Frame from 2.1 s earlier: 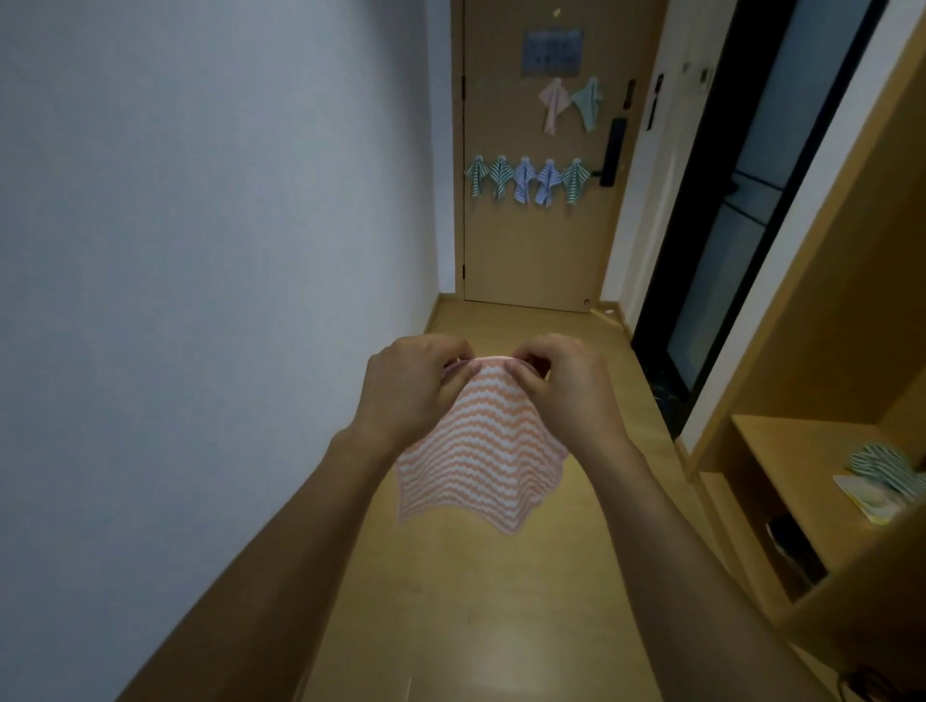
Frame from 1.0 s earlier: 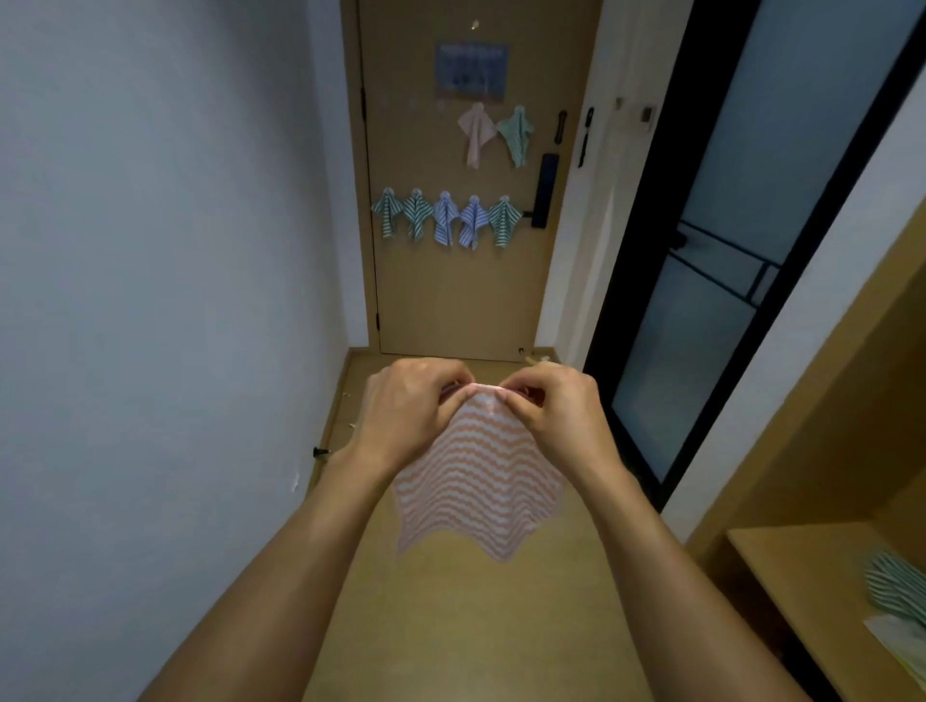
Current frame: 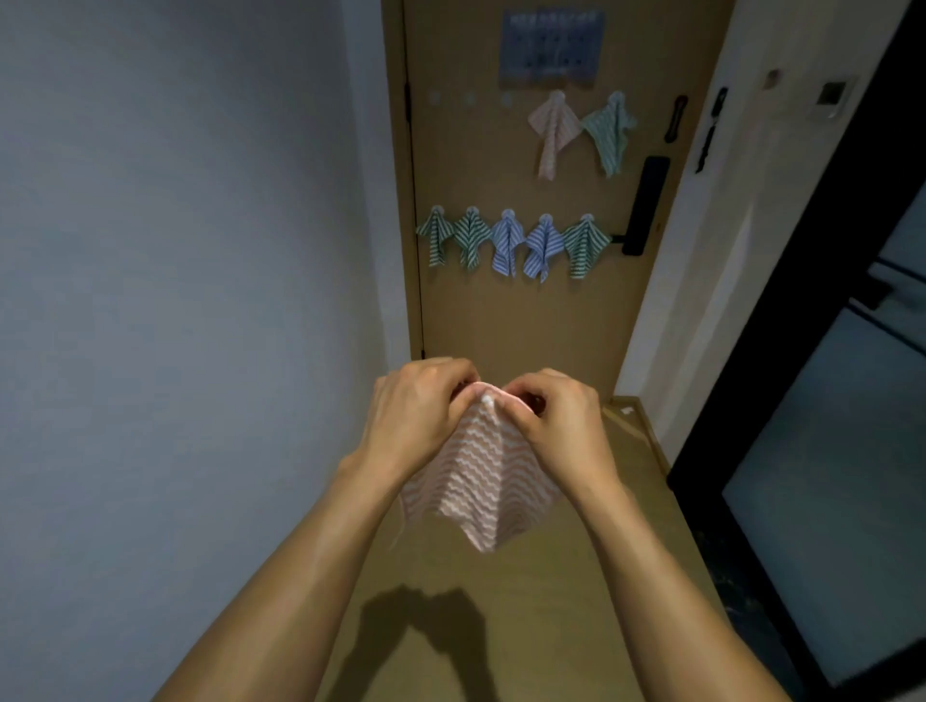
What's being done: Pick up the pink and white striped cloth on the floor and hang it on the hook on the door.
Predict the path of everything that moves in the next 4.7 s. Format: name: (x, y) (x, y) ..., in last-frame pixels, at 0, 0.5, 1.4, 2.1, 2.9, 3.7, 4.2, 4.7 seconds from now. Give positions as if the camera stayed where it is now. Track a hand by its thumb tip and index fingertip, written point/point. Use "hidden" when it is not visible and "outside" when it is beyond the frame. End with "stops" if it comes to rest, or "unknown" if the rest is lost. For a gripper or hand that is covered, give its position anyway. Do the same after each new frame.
pink and white striped cloth: (482, 468) (489, 357) (498, 225) (506, 163) (504, 148) stops
left hand: (481, 381)/(474, 389) (485, 291)/(480, 297) (498, 175)/(496, 182) (502, 121)/(500, 127) (496, 104)/(494, 111) (498, 136)/(493, 130) (487, 173)/(477, 164) (441, 217)/(424, 209)
right hand: (496, 397)/(500, 403) (507, 296)/(505, 297) (512, 181)/(511, 184) (518, 125)/(518, 130) (522, 106)/(522, 110) (513, 136)/(518, 125) (499, 174)/(499, 163) (453, 206)/(446, 192)

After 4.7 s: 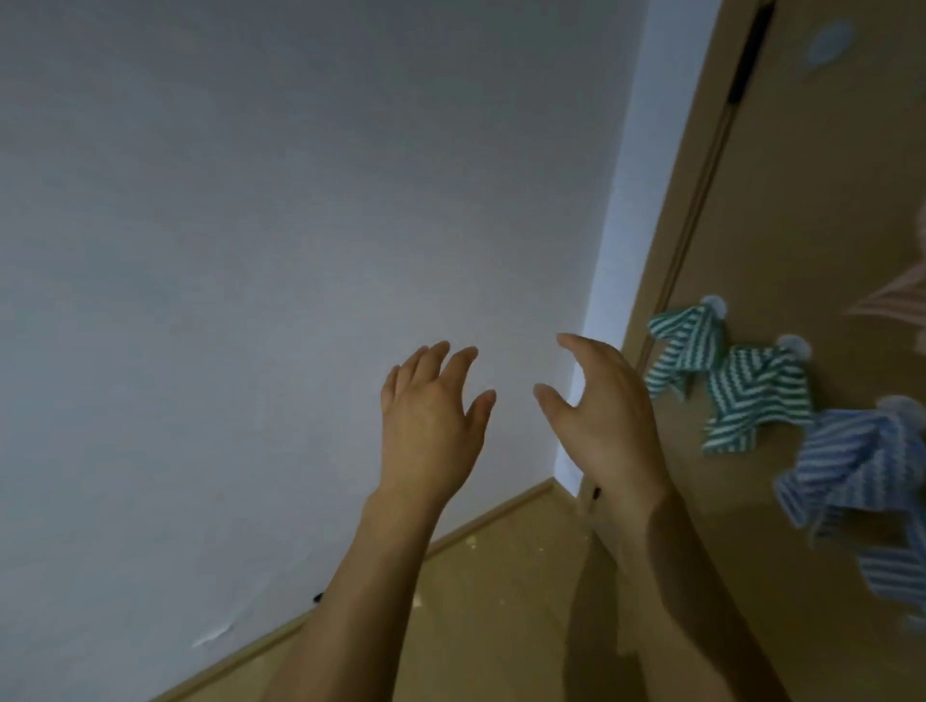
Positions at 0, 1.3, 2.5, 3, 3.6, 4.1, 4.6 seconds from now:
left hand: (485, 388)/(467, 345) outside unknown
right hand: (538, 375)/(564, 324) outside unknown

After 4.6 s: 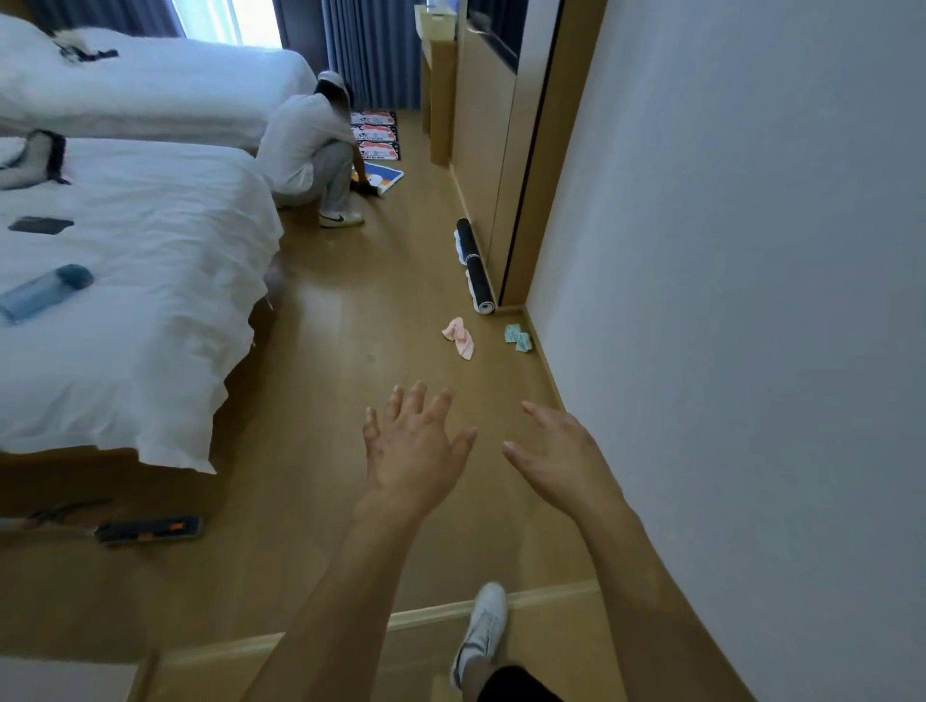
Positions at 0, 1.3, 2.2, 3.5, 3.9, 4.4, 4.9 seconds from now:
pink and white striped cloth: (459, 337) (459, 337) (459, 337) (462, 345) (465, 320) (492, 253) (523, 170)
left hand: (473, 421)/(449, 378) (457, 188)/(450, 180) (460, 200)/(456, 198) (466, 322)/(470, 316) (468, 315)/(475, 310) (493, 254)/(501, 249) (533, 165)/(530, 166)
right hand: (504, 439)/(525, 397) (469, 194)/(482, 192) (483, 203)/(492, 207) (473, 340)/(476, 342) (472, 319)/(473, 318) (496, 250)/(497, 248) (537, 162)/(538, 162)

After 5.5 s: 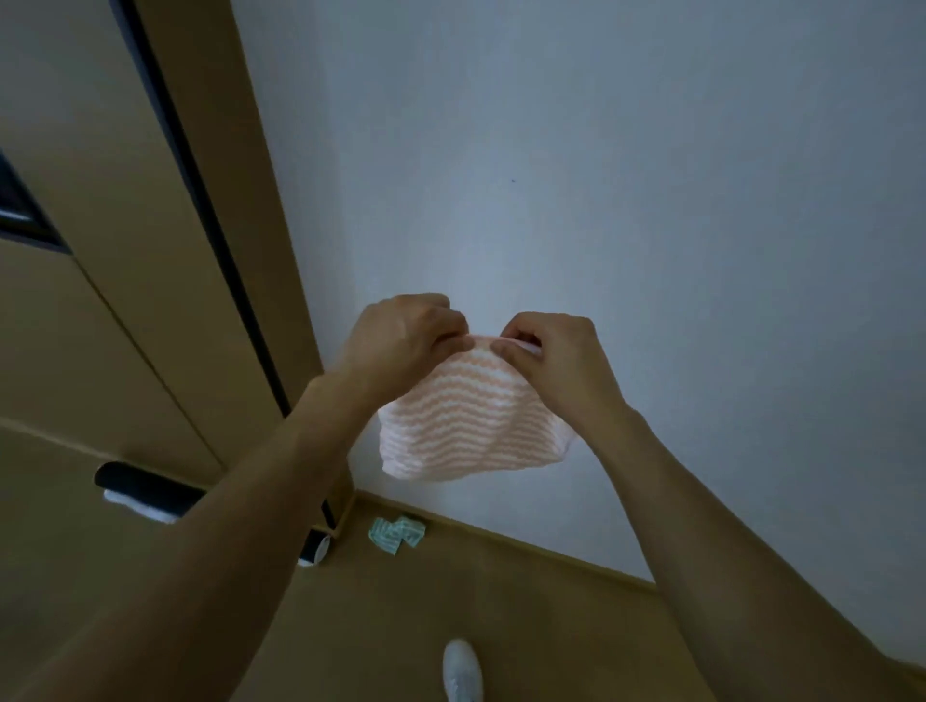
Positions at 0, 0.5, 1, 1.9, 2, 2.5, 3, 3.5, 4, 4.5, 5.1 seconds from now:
pink and white striped cloth: (472, 412) (876, 547) outside outside outside outside hidden hidden hidden hidden hidden
left hand: (474, 330)/(462, 336) (914, 417)/(866, 418) outside unknown
right hand: (497, 343)/(500, 351) outside outside unknown

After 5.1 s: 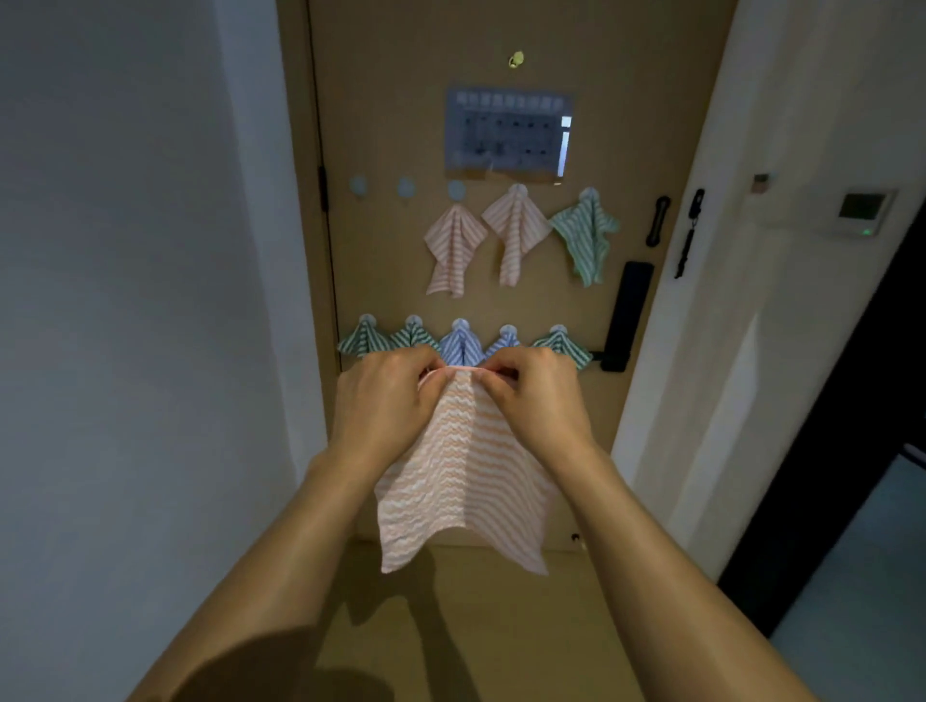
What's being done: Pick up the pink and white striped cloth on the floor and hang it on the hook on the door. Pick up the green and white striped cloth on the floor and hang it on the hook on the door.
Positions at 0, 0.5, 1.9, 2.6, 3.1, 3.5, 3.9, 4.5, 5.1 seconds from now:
pink and white striped cloth: (464, 468) (425, 361) (406, 252) (405, 248) (407, 247) (407, 247) (407, 247) hidden hidden
left hand: (449, 367)/(438, 370) (412, 285)/(407, 296) (397, 195)/(391, 207) (384, 231)/(384, 230) (387, 253)/(373, 242) (375, 298)/(353, 287) (335, 349)/(303, 342) (264, 658)/outside unknown
right hand: (479, 373)/(479, 375) (435, 292)/(437, 298) (429, 200)/(428, 204) (414, 236)/(419, 234) (414, 254)/(419, 237) (392, 295)/(391, 277) (350, 339)/(333, 318) (292, 631)/(214, 603) unknown

